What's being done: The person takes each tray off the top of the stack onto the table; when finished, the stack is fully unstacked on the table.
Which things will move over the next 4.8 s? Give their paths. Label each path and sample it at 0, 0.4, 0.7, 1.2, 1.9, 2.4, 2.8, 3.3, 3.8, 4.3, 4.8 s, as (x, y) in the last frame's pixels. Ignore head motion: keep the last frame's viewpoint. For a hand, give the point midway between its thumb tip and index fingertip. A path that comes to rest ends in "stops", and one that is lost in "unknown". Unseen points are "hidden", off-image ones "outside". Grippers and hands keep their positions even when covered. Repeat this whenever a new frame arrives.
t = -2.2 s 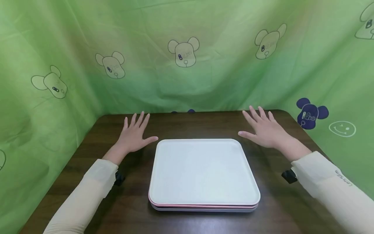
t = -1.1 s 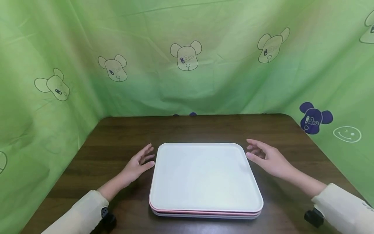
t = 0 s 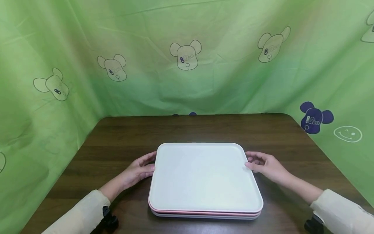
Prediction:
white tray: (204, 175) (204, 175) (204, 175) (204, 174) (205, 173) (206, 172) (206, 171) (210, 161) (211, 135) (206, 119) (205, 120)
right hand: (255, 159) (253, 160) (253, 160) (254, 158) (254, 157) (254, 155) (253, 152) (256, 144) (257, 126) (251, 112) (245, 113)

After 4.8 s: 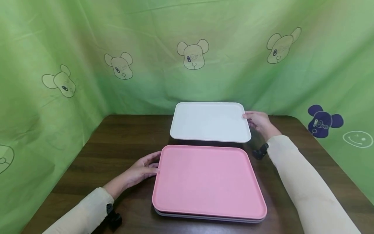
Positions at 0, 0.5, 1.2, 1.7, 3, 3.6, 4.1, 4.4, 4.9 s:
white tray: (210, 121) (209, 127) (207, 130) stops
right hand: (252, 115) (250, 119) (246, 124) (246, 125) (248, 127) (252, 130) (255, 135) (258, 142) (258, 154)

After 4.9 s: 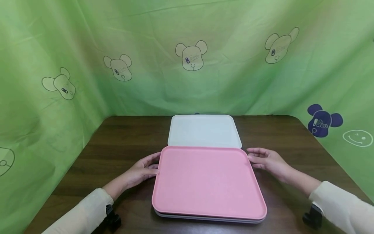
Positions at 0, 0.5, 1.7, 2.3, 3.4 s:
pink tray: (207, 180) (207, 180) (208, 179) (211, 177) (218, 174)

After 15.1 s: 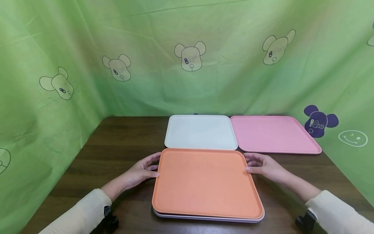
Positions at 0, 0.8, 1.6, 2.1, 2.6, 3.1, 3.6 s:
orange tray: (206, 181) (206, 181) (206, 181) (205, 181) (208, 180) (209, 179) (216, 179)
right hand: (254, 161) (253, 164) (253, 164) (253, 164) (255, 161) (256, 160) (261, 159)

